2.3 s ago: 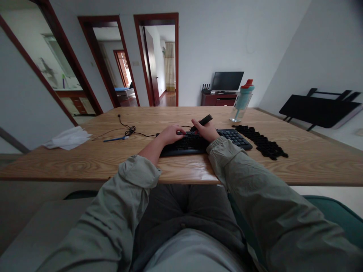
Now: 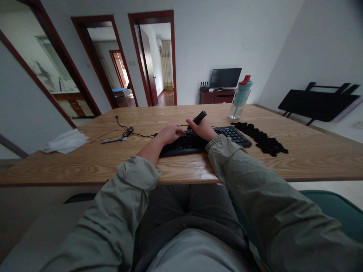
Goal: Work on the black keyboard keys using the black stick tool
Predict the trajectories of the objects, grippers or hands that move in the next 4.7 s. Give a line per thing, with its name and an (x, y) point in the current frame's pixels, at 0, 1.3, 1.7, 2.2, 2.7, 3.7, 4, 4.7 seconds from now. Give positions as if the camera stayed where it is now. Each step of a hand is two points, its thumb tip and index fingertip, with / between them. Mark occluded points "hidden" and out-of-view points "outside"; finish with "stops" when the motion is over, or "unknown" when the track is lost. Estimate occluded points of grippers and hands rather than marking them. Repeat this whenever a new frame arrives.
black stick tool: (197, 121) (191, 120) (190, 119) (190, 119) (188, 119) (204, 118) (199, 112) (199, 120)
left hand: (182, 135)/(185, 135) (181, 135)/(181, 130) (180, 135)/(184, 134) (184, 136)/(184, 135) (183, 136)/(183, 136) (180, 127)/(180, 129) (178, 130)/(179, 130) (183, 134)/(183, 134)
right hand: (186, 121)/(191, 127) (181, 123)/(186, 128) (181, 122)/(186, 127) (178, 122)/(185, 126) (178, 117)/(182, 124) (196, 113)/(195, 119) (190, 109)/(193, 118) (188, 116)/(190, 129)

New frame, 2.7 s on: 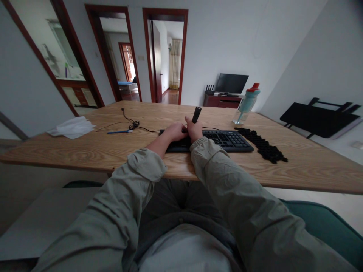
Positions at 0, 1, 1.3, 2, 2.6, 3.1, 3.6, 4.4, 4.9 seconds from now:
black stick tool: (195, 119) (210, 120) (207, 114) (206, 121) (208, 124) (203, 123) (198, 123) (190, 123) (192, 120)
left hand: (188, 135)/(187, 135) (187, 126)/(185, 128) (184, 129)/(184, 129) (188, 133)/(188, 133) (188, 133)/(186, 131) (186, 135)/(188, 133) stops
right hand: (186, 117)/(189, 123) (203, 114)/(202, 120) (198, 109)/(199, 119) (196, 116)/(196, 129) (197, 120)/(197, 131) (194, 121)/(196, 131) unknown

